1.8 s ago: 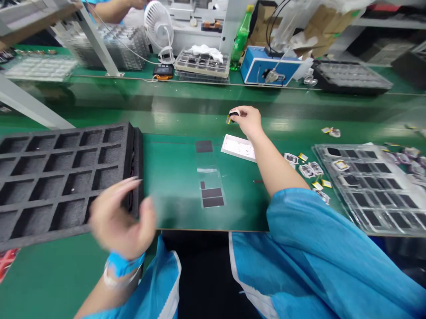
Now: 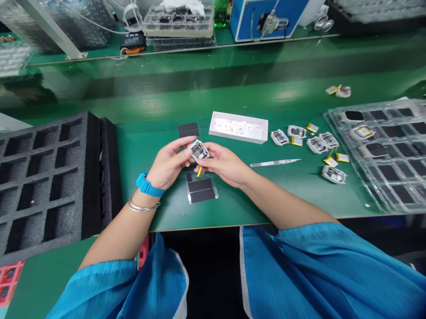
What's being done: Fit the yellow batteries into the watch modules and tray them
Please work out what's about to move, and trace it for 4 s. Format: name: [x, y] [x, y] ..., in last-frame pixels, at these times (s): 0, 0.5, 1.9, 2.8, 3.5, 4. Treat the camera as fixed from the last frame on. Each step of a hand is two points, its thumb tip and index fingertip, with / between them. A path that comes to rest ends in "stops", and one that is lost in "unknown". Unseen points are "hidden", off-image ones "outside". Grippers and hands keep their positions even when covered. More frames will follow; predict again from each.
white watch module with yellow battery: [198, 151] [194, 150] [195, 151] [200, 160] [200, 161] [188, 148]
left hand: [196, 150]/[195, 139] [200, 156]/[197, 142] [204, 164]/[191, 139] [202, 165]/[201, 148] [210, 167]/[203, 153] [192, 153]/[185, 137]
right hand: [195, 163]/[195, 151] [197, 158]/[197, 152] [211, 149]/[205, 152] [207, 153]/[204, 156] [204, 156]/[201, 164] [197, 171]/[193, 150]

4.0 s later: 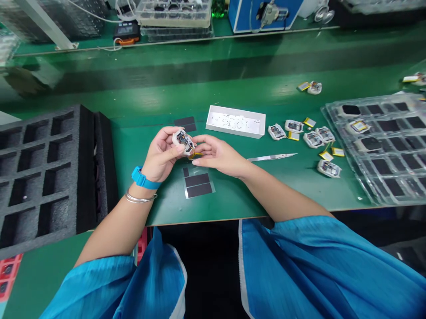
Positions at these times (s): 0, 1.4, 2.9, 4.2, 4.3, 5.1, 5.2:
white watch module with yellow battery: [184, 142] [187, 150] [190, 156] [189, 156] [189, 156] [193, 157] [193, 158]
left hand: [188, 147]/[180, 131] [189, 144]/[189, 142] [195, 149]/[195, 144] [196, 151]/[196, 147] [196, 150]/[196, 146] [202, 158]/[200, 148] [201, 157]/[200, 149]
right hand: [193, 165]/[189, 144] [198, 145]/[196, 141] [196, 153]/[202, 152] [195, 157]/[197, 156] [195, 156]/[195, 156] [196, 146]/[196, 148] [194, 149]/[194, 150]

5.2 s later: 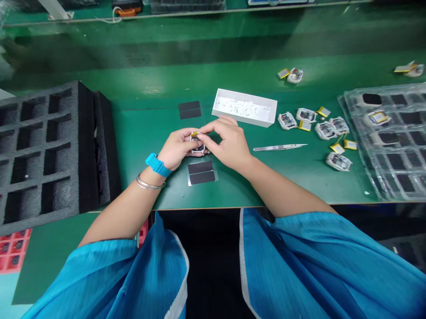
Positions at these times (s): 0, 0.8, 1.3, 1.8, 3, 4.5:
white watch module with yellow battery: [197, 144] [197, 133] [192, 133] [16, 214] hidden [68, 192]
white watch module with yellow battery: [296, 76] [296, 76] [296, 76] [296, 76] [271, 75] [203, 139]
left hand: [206, 143]/[205, 135] [204, 132]/[203, 124] [199, 126]/[199, 118] [70, 187]/[44, 173] unknown
right hand: [199, 134]/[199, 136] [198, 141]/[194, 121] [195, 141]/[196, 119] [199, 134]/[201, 122] [265, 71]/[269, 57] [208, 146]/[207, 144]

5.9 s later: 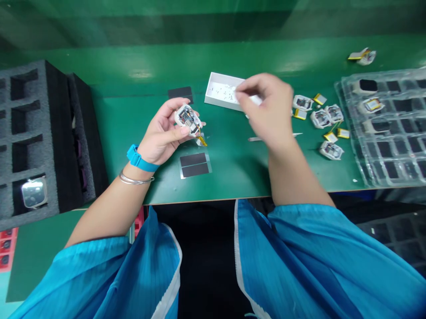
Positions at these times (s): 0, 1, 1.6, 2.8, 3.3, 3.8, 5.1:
white watch module with yellow battery: [188, 120] [191, 122] [185, 126] [199, 139] [198, 137] [201, 144] [189, 141]
small white backing paper scrap: [256, 100] hidden [247, 117] stops
left hand: [193, 130]/[188, 103] [194, 132]/[190, 108] [183, 136]/[186, 111] [201, 143]/[201, 127] [202, 142]/[204, 127] [202, 147]/[208, 133] [195, 136]/[197, 129]
right hand: [238, 98]/[237, 95] [202, 122]/[201, 119] [193, 158]/[198, 128] [205, 130]/[201, 118] [206, 133]/[205, 126] [203, 131]/[201, 120] [209, 149]/[207, 151]

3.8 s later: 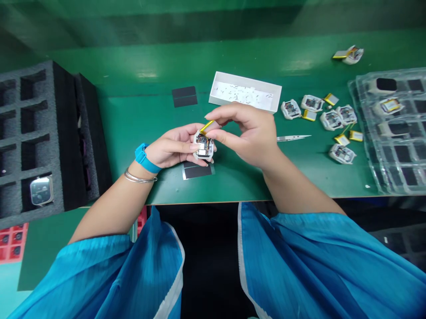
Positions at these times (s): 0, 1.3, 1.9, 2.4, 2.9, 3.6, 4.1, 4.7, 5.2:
white watch module with yellow battery: [204, 146] [192, 142] [195, 145] stops
small black foam pad: hidden hidden [205, 154] [205, 154] [208, 163] [200, 136] [198, 138] hidden hidden
left hand: [205, 149]/[211, 135] [198, 138]/[200, 130] [200, 140]/[202, 134] [199, 138]/[201, 135] [201, 138]/[199, 134] [200, 133]/[199, 127] [202, 134]/[200, 126] [202, 136]/[199, 129] [203, 138]/[201, 132]
right hand: [206, 133]/[204, 121] [212, 150]/[210, 152] [209, 156]/[207, 157] [208, 152]/[207, 154] [213, 160]/[213, 161] [197, 141]/[207, 130] [199, 141]/[201, 133] [201, 140]/[202, 136] [200, 126]/[207, 130]

